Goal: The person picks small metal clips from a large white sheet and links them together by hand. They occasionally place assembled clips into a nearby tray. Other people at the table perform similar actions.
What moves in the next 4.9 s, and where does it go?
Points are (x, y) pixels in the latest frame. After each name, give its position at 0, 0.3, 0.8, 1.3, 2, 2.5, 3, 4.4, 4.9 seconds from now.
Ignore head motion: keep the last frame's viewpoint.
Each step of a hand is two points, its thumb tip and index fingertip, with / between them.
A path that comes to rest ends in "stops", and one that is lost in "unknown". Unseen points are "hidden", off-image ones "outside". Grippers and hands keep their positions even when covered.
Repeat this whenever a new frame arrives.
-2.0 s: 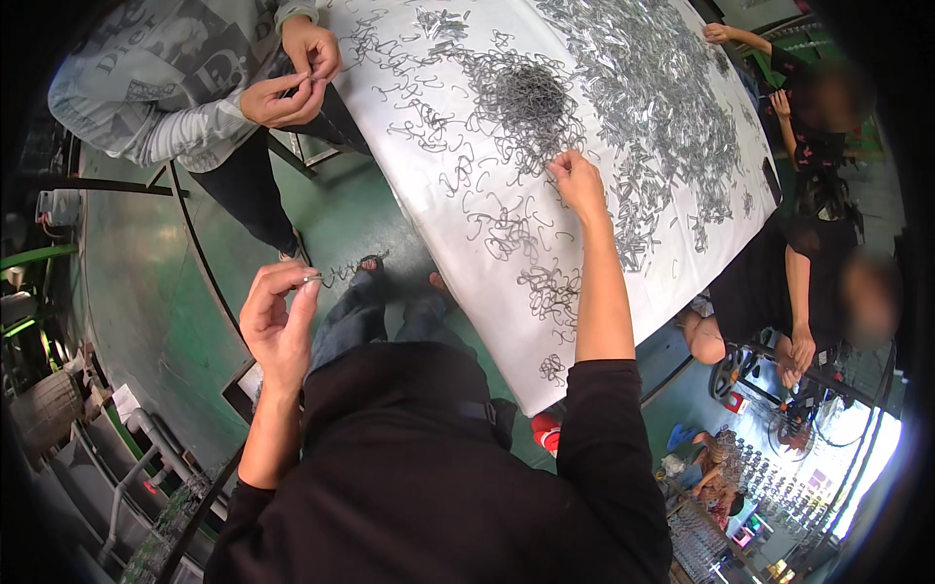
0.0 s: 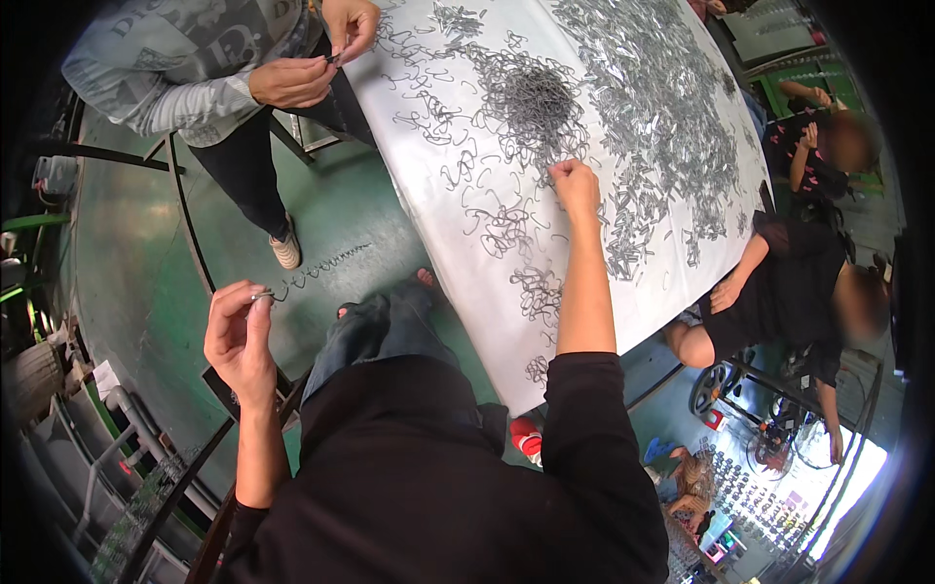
long chain of metal hooks and clips: (307, 274) (290, 285) (265, 301) (241, 310) (196, 338) (160, 366) (118, 401) hidden (115, 578)
dark wire S-hook: hidden hidden hidden (565, 149) (580, 162) (155, 332) (103, 391) hidden hidden
right hand: (554, 168)/(561, 171) (542, 169)/(550, 172) (553, 169)/(560, 169) (564, 151)/(569, 146) (577, 160)/(582, 156) (167, 344)/(152, 302) (109, 396)/(100, 379) unknown

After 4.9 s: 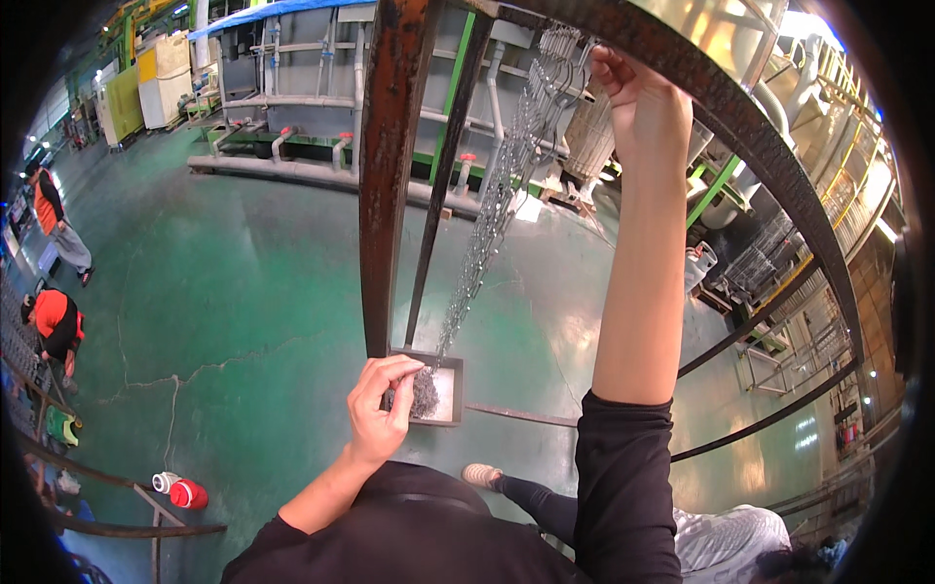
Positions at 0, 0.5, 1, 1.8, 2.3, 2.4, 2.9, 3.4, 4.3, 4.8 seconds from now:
long chain of metal hooks and clips: (514, 197) (484, 262) (465, 303) (465, 303) (465, 303) (465, 303) (465, 303) (465, 303) hidden hidden
short chain of metal hooks and clips: hidden hidden hidden hidden hidden (424, 400) (452, 422) (415, 528) outside outside
left hand: (408, 376)/(417, 365) (394, 382)/(401, 371) (399, 408)/(410, 399) (385, 437)/(394, 433) (374, 437)/(384, 432) (374, 436)/(384, 431) (420, 451)/(431, 445) outside outside outside

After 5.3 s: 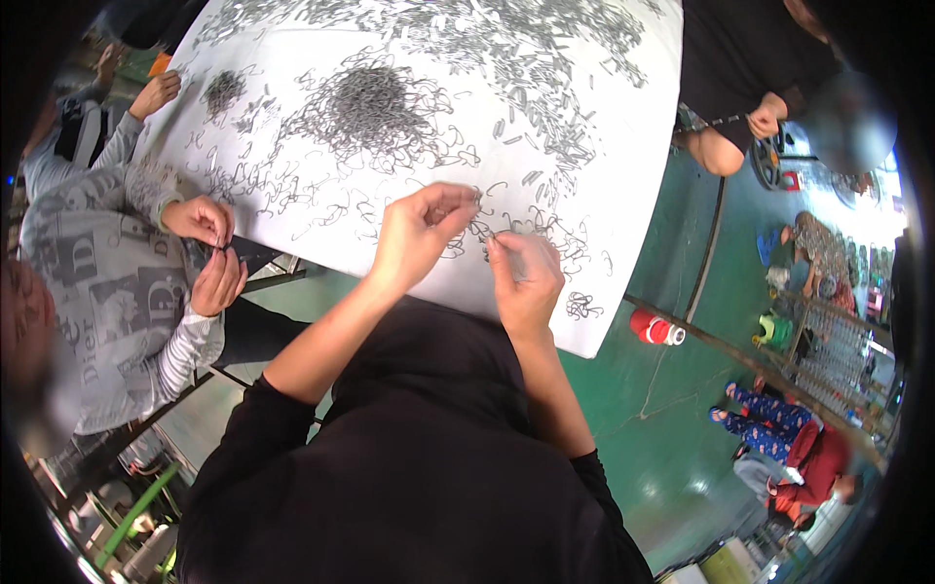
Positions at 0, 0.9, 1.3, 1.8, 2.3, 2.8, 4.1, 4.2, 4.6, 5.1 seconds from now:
short chain of metal hooks and clips: (489, 237) (414, 220) (408, 230) (367, 230) (391, 222) (442, 201) (565, 236) (552, 242) (458, 238) (421, 210)
dark wire S-hook: hidden hidden hidden hidden (444, 159) (480, 159) hidden hidden hidden hidden
small silver clip: hidden hidden hidden hidden hidden hidden (520, 177) (502, 184) (426, 209) (417, 196)
left hand: (470, 207)/(470, 196) (403, 218)/(399, 208) (400, 238)/(396, 227) (366, 238)/(360, 229) (390, 229)/(383, 219) (437, 214)/(434, 202) (517, 187)/(515, 181) (501, 186)/(497, 183) (419, 202)/(420, 197) (407, 201)/(408, 191)
right hand: (493, 243)/(501, 244) (422, 228)/(426, 226) (411, 237)/(418, 237) (452, 174)/(456, 173) (446, 159)/(455, 159) (480, 166)/(488, 166) (570, 240)/(590, 247) (550, 244)/(570, 250) (463, 241)/(480, 243) (422, 217)/(433, 214)

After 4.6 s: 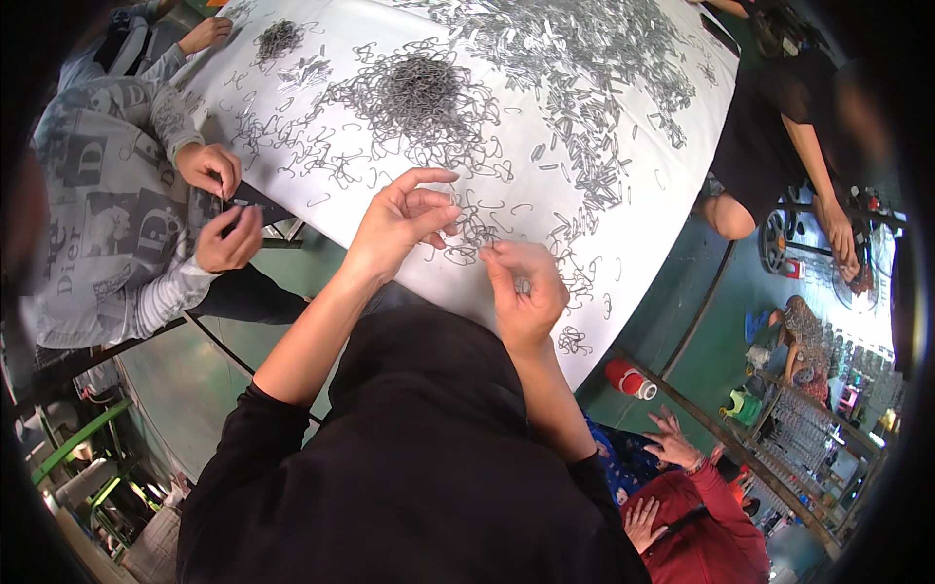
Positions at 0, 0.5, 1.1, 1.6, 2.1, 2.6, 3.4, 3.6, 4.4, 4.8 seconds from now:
short chain of metal hooks and clips: (484, 247) (455, 210) (411, 173) (441, 190) (505, 212) (572, 245) (469, 220) (456, 214) (397, 169) (430, 182)
dark wire S-hook: hidden hidden hidden (485, 174) (523, 195) hidden hidden hidden hidden hidden
left hand: (452, 202)/(454, 198) (445, 197)/(448, 189) (404, 183)/(403, 173) (434, 201)/(436, 186) (486, 220)/(496, 189) (547, 175)/(545, 163) (459, 205)/(458, 196) (448, 204)/(447, 193) (394, 180)/(387, 165) (422, 191)/(418, 179)
right hand: (487, 251)/(505, 257) (453, 218)/(466, 218) (469, 169)/(475, 166) (484, 176)/(502, 167) (517, 214)/(546, 208) (572, 253)/(603, 258) (474, 231)/(492, 229) (459, 223)/(474, 220) (468, 147)/(475, 144) (492, 153)/(493, 152)

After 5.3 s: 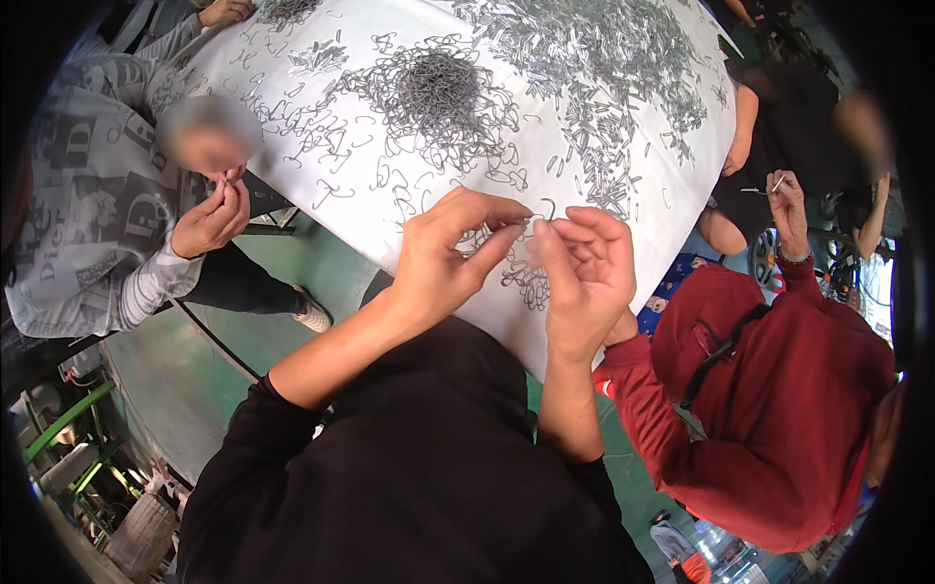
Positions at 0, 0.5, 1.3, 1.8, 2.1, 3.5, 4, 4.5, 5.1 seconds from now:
short chain of metal hooks and clips: (529, 223) (604, 245) (631, 269) (566, 245) (533, 236) (588, 263) (549, 246) (505, 192) (529, 224)
dark wire S-hook: (546, 209) (618, 241) (649, 262) hidden hidden hidden hidden hidden hidden
small silver clip: hidden hidden hidden (541, 195) (534, 218) hidden hidden hidden hidden
left hand: (507, 231)/(517, 214) (539, 185)/(547, 166) (551, 175)/(547, 166) (534, 202)/(538, 198) (527, 219)/(529, 217) (503, 217)/(503, 210) (549, 229)/(547, 220) (496, 194)/(495, 184) (517, 229)/(522, 217)
right hand: (542, 229)/(569, 210) (606, 253)/(639, 259) (637, 276)/(662, 280) (570, 249)/(584, 246) (538, 245)/(551, 245) (582, 267)/(604, 270) (546, 253)/(558, 255) (517, 225)/(522, 223) (553, 238)/(570, 230)

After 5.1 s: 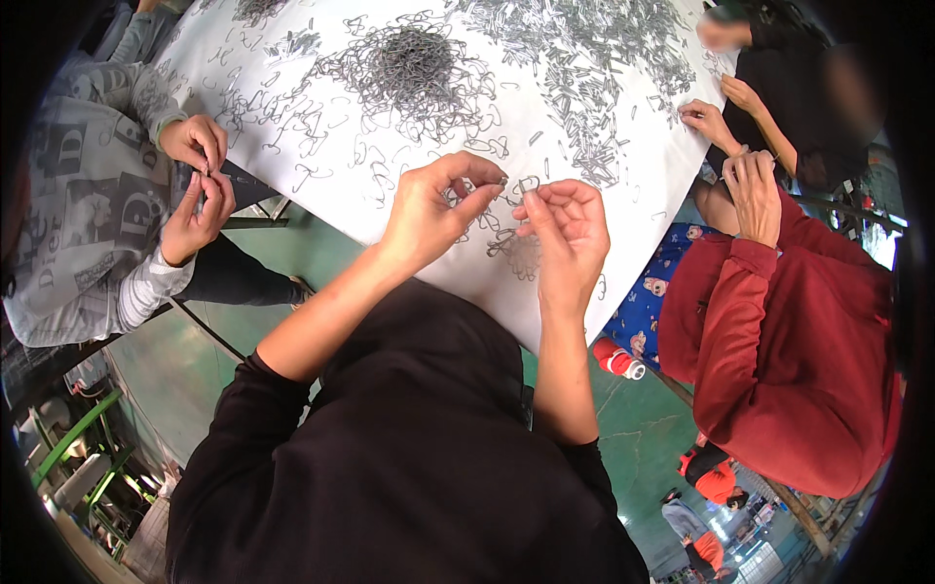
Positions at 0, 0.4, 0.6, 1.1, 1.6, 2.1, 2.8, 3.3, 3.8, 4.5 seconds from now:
short chain of metal hooks and clips: (504, 185) (534, 190) (553, 190) (598, 214) (565, 208) (553, 170) (494, 163) (524, 195) (583, 215) (581, 226)
dark wire S-hook: (529, 185) (557, 179) (573, 180) (607, 208) (571, 197) hidden hidden hidden hidden hidden
dark wire S-hook: hidden hidden hidden hidden hidden hidden (526, 185) (546, 183) (596, 208) (596, 219)
left hand: (493, 191)/(497, 179) (518, 191)/(527, 178) (533, 196)/(546, 178) (520, 143)/(531, 130) (556, 166)/(557, 157) (539, 171)/(545, 159) (482, 169)/(486, 156) (508, 200)/(517, 179) (532, 170)/(542, 151) (536, 172)/(539, 162)
right hand: (531, 198)/(549, 189) (554, 194)/(574, 198) (564, 198)/(586, 206) (598, 217)/(615, 231) (570, 213)/(582, 223) (551, 198)/(562, 189) (536, 195)/(538, 190) (538, 200)/(538, 203) (588, 222)/(600, 214) (583, 228)/(589, 233)

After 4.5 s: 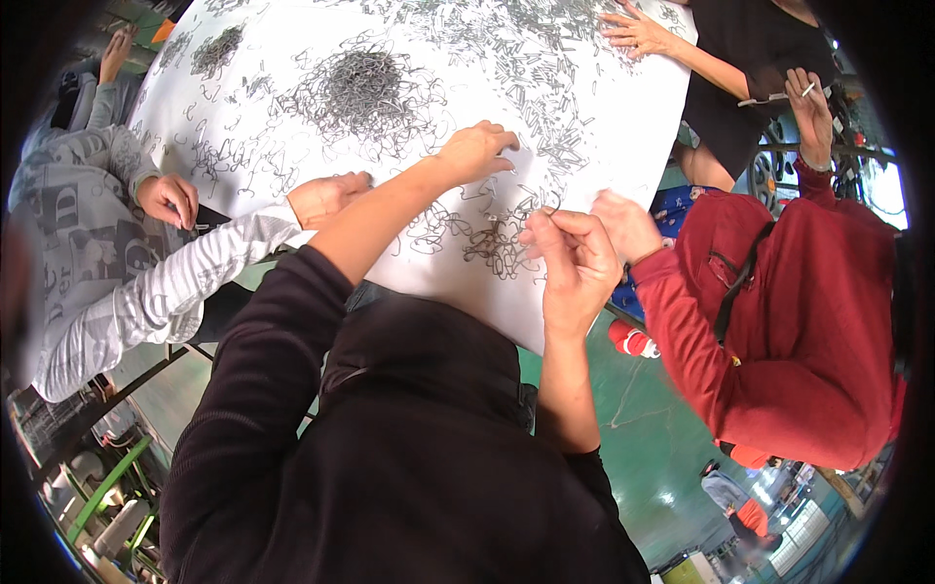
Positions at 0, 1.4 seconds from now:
short chain of metal hooks and clips: (535, 216) (471, 139)
left hand: (504, 167)/(504, 157) (460, 140)/(461, 130)
right hand: (536, 217)/(545, 221) (493, 176)/(496, 168)

